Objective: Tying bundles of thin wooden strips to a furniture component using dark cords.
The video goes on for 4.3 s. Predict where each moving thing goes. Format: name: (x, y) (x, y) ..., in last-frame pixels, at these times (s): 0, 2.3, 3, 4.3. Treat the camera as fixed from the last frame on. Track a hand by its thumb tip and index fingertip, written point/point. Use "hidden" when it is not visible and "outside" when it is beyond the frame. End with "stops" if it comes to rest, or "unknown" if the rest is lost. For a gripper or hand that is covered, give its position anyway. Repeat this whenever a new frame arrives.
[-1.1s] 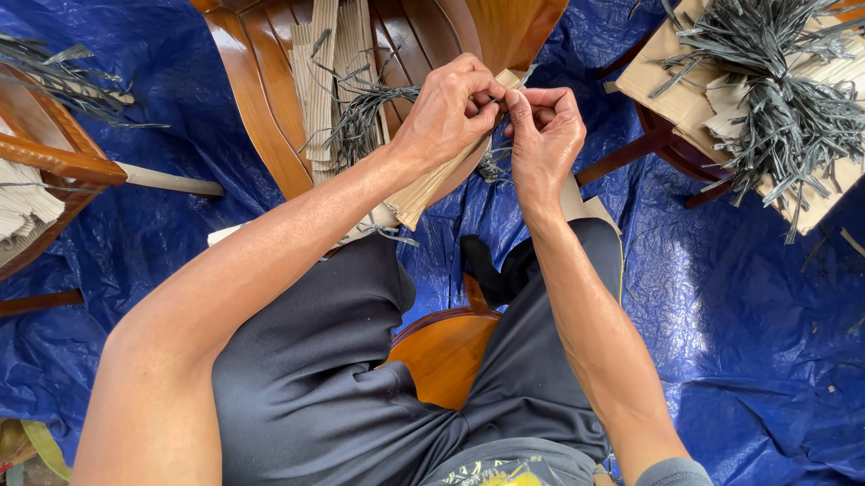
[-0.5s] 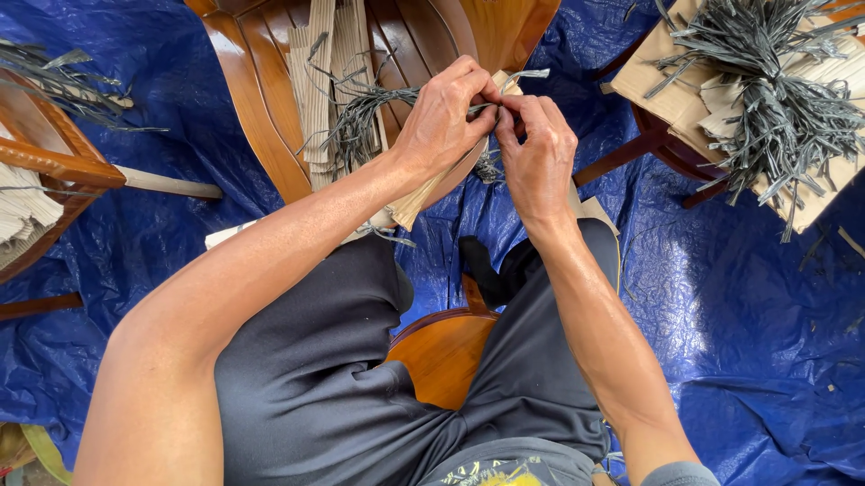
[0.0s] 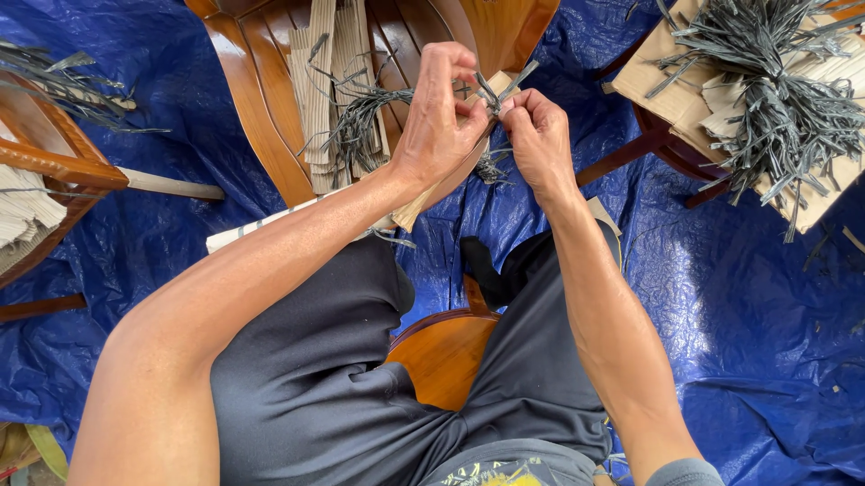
small bundle of dark cords: (373, 107) (360, 101) (367, 94) (340, 71)
dark cord: (496, 99) (493, 80) stops
left hand: (484, 105)/(479, 67) outside outside outside/(29, 464)
right hand: (506, 108)/(502, 114) (347, 127)/(361, 130) (362, 122)/(377, 129) (368, 79)/(369, 68)

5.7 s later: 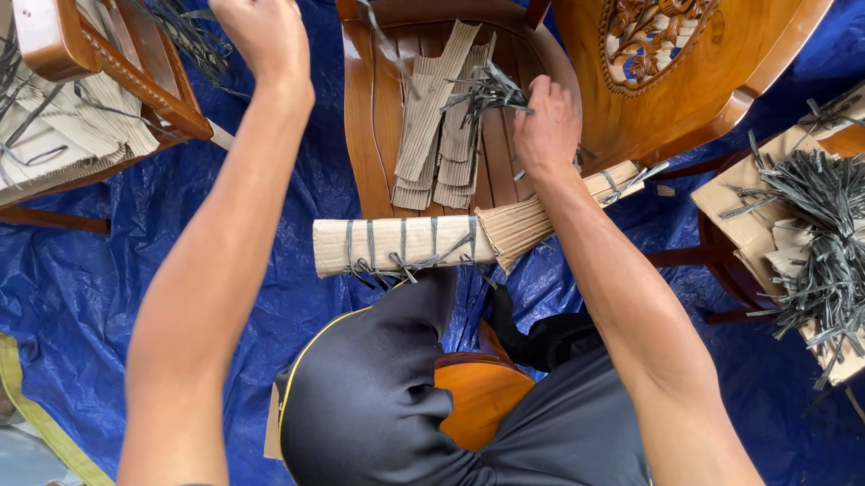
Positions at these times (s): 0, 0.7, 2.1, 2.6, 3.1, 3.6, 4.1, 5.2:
small bundle of dark cords: (511, 100) (693, 164) stops
dark cord: (385, 47) (695, 191) (567, 137) (595, 206) (614, 200) (621, 208) (621, 215) (608, 210)
left hand: outside/(291, 0) (631, 84)/(626, 107) (582, 160)/(578, 158) (592, 174)/(594, 164) (598, 197)/(603, 189) (620, 221)/(631, 220) (650, 218)/(661, 211) (593, 197)/(583, 192)
right hand: (522, 111)/(534, 92) (686, 243)/(663, 239) (567, 193)/(559, 197) (597, 222)/(590, 207) (604, 202)/(599, 198) (615, 187)/(614, 185) (598, 201)/(594, 199) (604, 206)/(613, 200)

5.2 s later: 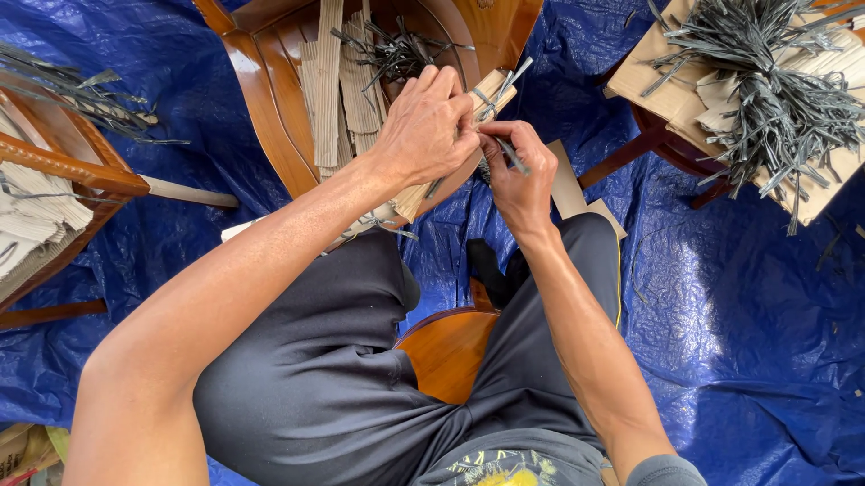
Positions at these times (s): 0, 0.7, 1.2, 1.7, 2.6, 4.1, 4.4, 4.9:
dark cord: (487, 138) (487, 134) (473, 133) (504, 149) (497, 154) (480, 134) (481, 132) (472, 130)
left hand: (469, 130)/(459, 129) (480, 112)/(472, 112) (433, 57)/(429, 69) (491, 147)/(496, 138) (490, 174)/(501, 163) (465, 128)/(461, 124) (469, 118)/(473, 116) (461, 105)/(456, 102)
right hand: (479, 136)/(484, 126) (485, 141)/(495, 144) (487, 158)/(486, 168) (513, 143)/(514, 153) (487, 144)/(480, 128) (474, 129)/(483, 126) (476, 125)/(487, 130) (481, 136)/(487, 140)

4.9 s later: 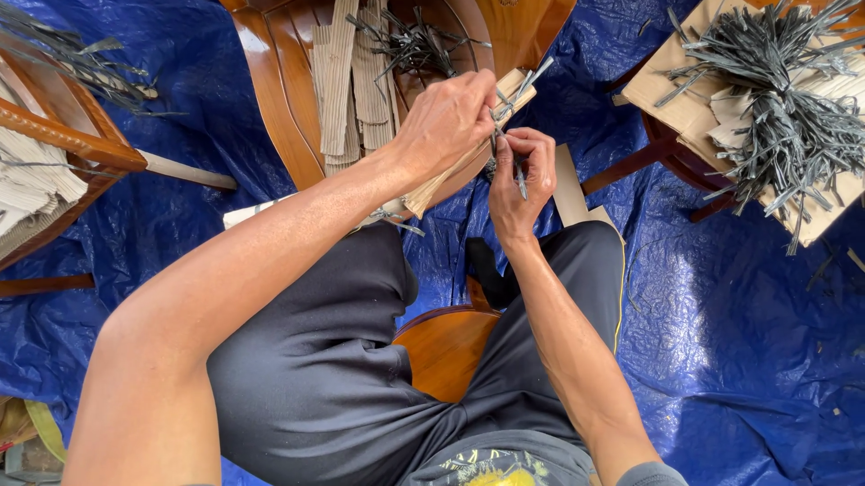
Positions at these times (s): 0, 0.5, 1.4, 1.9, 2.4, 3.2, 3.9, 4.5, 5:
small bundle of dark cords: (423, 49) (423, 49) (423, 49) (423, 49) (454, 120) (358, 8) (345, 48) (352, 66) (352, 72)
dark cord: (496, 132) (494, 137) (472, 128) stops
left hand: (484, 106)/(480, 103) (471, 105)/(470, 99) (387, 241)/(381, 228) (396, 134)/(399, 111) (465, 118)/(475, 103) (366, 7)/(345, 20) (350, 61)/(336, 55) (353, 81)/(341, 70) (352, 87)/(341, 82)
right hand: (501, 139)/(507, 144) (494, 178)/(497, 186) (473, 203)/(488, 180) (504, 196)/(511, 173) (458, 221)/(470, 196) (498, 206)/(497, 211) (412, 34)/(419, 40) (420, 20)/(420, 32) (438, 18)/(430, 36)

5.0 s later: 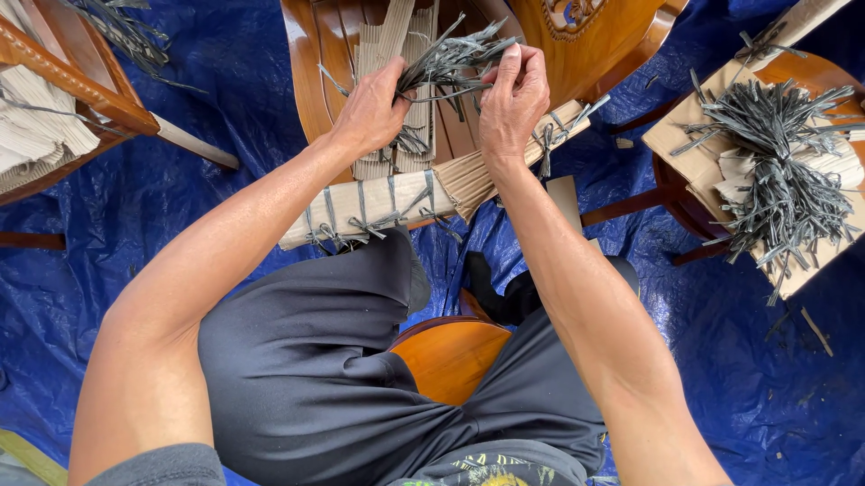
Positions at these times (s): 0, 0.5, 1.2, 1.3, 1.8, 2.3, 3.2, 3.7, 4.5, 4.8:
small bundle of dark cords: (414, 77) (408, 76) (343, 62) (322, 51) (423, 49) (487, 73) stops
dark cord: (497, 50) (503, 57) (473, 71) (475, 74) (493, 66) (496, 74) (519, 224) (520, 181) (506, 184) (502, 186)
left hand: (410, 91)/(401, 85) (400, 92)/(395, 88) (341, 76)/(328, 72) (315, 68)/(300, 55) (392, 16)/(388, 20) (483, 98)/(485, 85) (507, 182)/(489, 147) (503, 184)/(485, 151) (506, 106)/(510, 102) (507, 99)/(509, 94)
right hand: (513, 45)/(498, 59) (528, 44)/(510, 67) (559, 56)/(537, 66) (561, 56)/(539, 67) (553, 51)/(536, 60) (539, 50)/(524, 60) (518, 238)/(511, 234) (511, 165)/(503, 168) (505, 200)/(503, 203) (506, 223)/(494, 228)

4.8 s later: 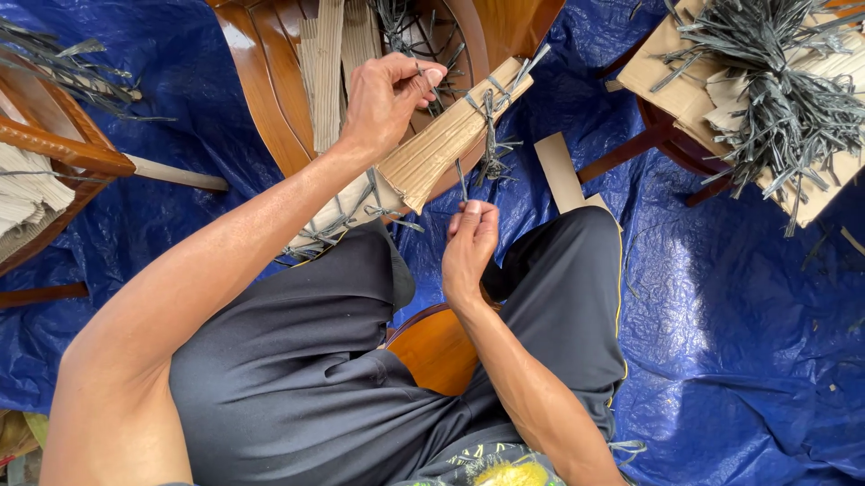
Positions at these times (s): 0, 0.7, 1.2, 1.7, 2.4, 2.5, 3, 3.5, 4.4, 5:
dark cord: (458, 165) (479, 135) (484, 148) (491, 179) (484, 153) (484, 155) (480, 161) (469, 144) (483, 163) (473, 155)
left hand: (439, 72)/(442, 66) (475, 147)/(475, 132) (480, 144)/(469, 132) (482, 171)/(495, 161) (466, 145)/(459, 144) (470, 141)/(463, 142) (468, 134)/(446, 138) (467, 115)/(447, 129) (478, 169)/(472, 154) (472, 154)/(466, 144)
right hand: (473, 201)/(463, 208) (493, 124)/(493, 140) (479, 144)/(483, 144) (470, 161)/(473, 157) (487, 153)/(473, 152) (483, 153)/(473, 150) (467, 151)/(481, 154) (475, 158)/(483, 161) (495, 161)/(499, 171) (468, 157)/(471, 155)

